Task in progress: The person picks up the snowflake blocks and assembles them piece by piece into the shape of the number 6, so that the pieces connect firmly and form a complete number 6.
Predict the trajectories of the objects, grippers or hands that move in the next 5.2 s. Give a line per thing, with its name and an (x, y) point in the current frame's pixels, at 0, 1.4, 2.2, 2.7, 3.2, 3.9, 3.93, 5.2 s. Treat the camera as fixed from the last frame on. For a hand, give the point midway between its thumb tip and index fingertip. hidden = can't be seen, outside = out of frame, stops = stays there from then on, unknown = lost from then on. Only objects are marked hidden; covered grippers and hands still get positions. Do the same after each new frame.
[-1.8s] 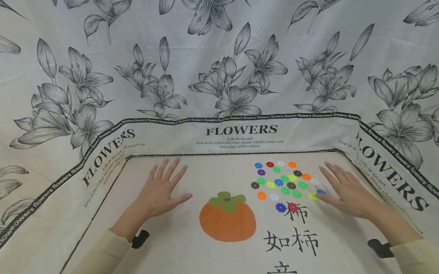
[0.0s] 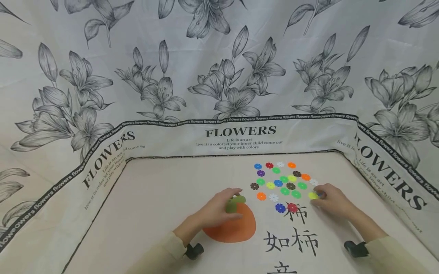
dark blue snowflake block: (281, 208) (281, 208) (282, 210) (277, 209) (259, 197) (236, 186) (235, 185) (230, 179)
yellow snowflake block: (313, 196) (314, 197) (313, 196) (314, 197) (298, 189) (265, 190) (263, 189) (239, 178)
left hand: (250, 202) (284, 209) (288, 209) (283, 208) (265, 195) (244, 185) (243, 184) (239, 181)
right hand: (319, 195) (319, 195) (318, 195) (316, 197) (301, 189) (271, 188) (270, 188) (245, 178)

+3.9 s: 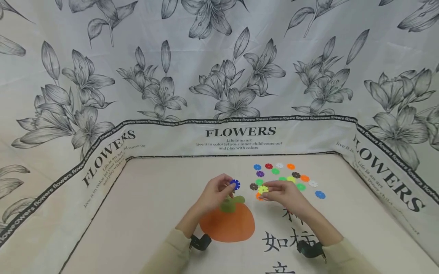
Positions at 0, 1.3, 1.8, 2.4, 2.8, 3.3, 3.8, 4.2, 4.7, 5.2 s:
dark blue snowflake block: (235, 185) (229, 178) (229, 181) (225, 184) (225, 188) (230, 195) stops
yellow snowflake block: (263, 190) (239, 178) (237, 181) (234, 184) (233, 188) (237, 196) stops
orange snowflake block: (259, 196) (259, 196) (259, 196) (259, 196) (259, 196) (260, 197) (249, 191) (243, 192) (240, 193) (240, 195)
left hand: (243, 184) (238, 181) (238, 185) (234, 185) (233, 190) (239, 196) stops
right hand: (269, 188) (245, 178) (243, 182) (252, 178) (267, 193) (266, 197) (256, 190) (251, 190) stops

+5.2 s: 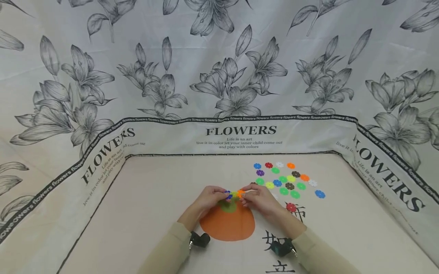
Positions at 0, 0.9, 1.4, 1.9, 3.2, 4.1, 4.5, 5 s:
dark blue snowflake block: (228, 196) (228, 194) (228, 194) (227, 193) hidden (227, 208) stops
orange snowflake block: (241, 194) (240, 192) (239, 188) (238, 188) (236, 190) (232, 195) stops
white snowflake block: hidden (273, 198) (276, 198) (268, 192) (245, 191) (238, 191) stops
right hand: (249, 192) (278, 197) (281, 198) (273, 194) (250, 192) (247, 193) (275, 184) (276, 185)

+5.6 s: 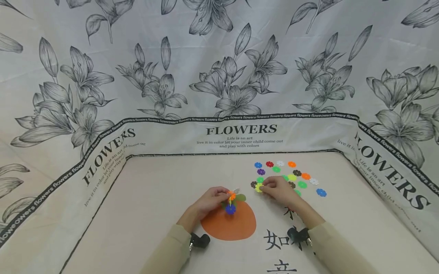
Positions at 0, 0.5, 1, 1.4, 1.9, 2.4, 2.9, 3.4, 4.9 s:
dark blue snowflake block: (231, 209) (230, 211) (229, 211) (234, 213) (235, 221) (236, 220) (235, 221) (234, 221) (232, 223)
yellow snowflake block: (230, 202) (230, 203) (229, 203) (233, 205) (231, 214) (232, 214) (231, 214) stops
orange snowflake block: (232, 196) (232, 198) (231, 198) (234, 199) (228, 207) stops
white snowflake block: (237, 191) (238, 192) (236, 192) (236, 193) (230, 200) stops
yellow snowflake block: (259, 187) (247, 188) (241, 189) (240, 188) (232, 194) stops
green snowflake block: (261, 180) (261, 180) (261, 180) (261, 180) (261, 180) (261, 180) (260, 179) (240, 191) (237, 193)
right hand: (267, 186) (253, 186) (248, 188) (247, 186) (242, 188) (269, 179) (269, 180) (249, 192) (244, 194)

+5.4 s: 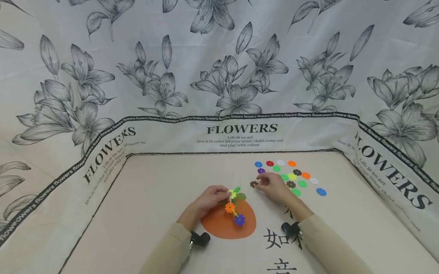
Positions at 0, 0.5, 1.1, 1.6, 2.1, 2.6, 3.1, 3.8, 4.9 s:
dark blue snowflake block: (239, 220) (240, 221) (239, 220) (240, 220) (240, 220) (248, 224) (253, 220) stops
yellow snowflake block: (235, 214) (235, 215) (234, 215) (235, 215) (234, 215) (242, 220) (246, 219) stops
orange snowflake block: (230, 208) (230, 208) (229, 209) (230, 209) (229, 208) (235, 216) (239, 217) stops
white snowflake block: (230, 201) (231, 201) (230, 201) (231, 201) (230, 201) (232, 209) (234, 211) stops
yellow snowflake block: (233, 194) (233, 194) (233, 194) (233, 195) (232, 195) (231, 201) (231, 205) stops
green snowflake block: (237, 190) (237, 191) (237, 190) (237, 191) (236, 191) (233, 195) (231, 197) stops
brown snowflake block: (254, 184) (254, 184) (246, 186) (243, 186) (241, 187) (236, 189) (233, 190) stops
purple snowflake block: (261, 171) (261, 171) (261, 171) (261, 171) (261, 171) (261, 171) (261, 171) (261, 171) (240, 187)
right hand: (262, 182) (261, 185) (253, 184) (249, 184) (246, 185) (244, 187) (248, 183) (268, 170) (246, 185)

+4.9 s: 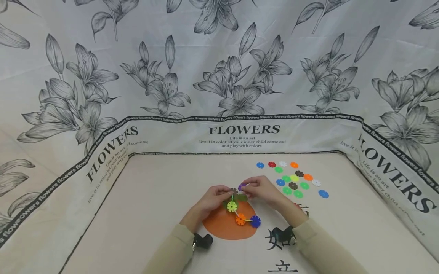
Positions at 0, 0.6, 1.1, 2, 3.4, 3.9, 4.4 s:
light blue snowflake block: (260, 165) (260, 165) (260, 165) (260, 165) (260, 165) (264, 168) (256, 178)
right hand: (248, 186) (242, 188) (246, 187) (244, 192) (267, 166) (269, 169) (262, 176)

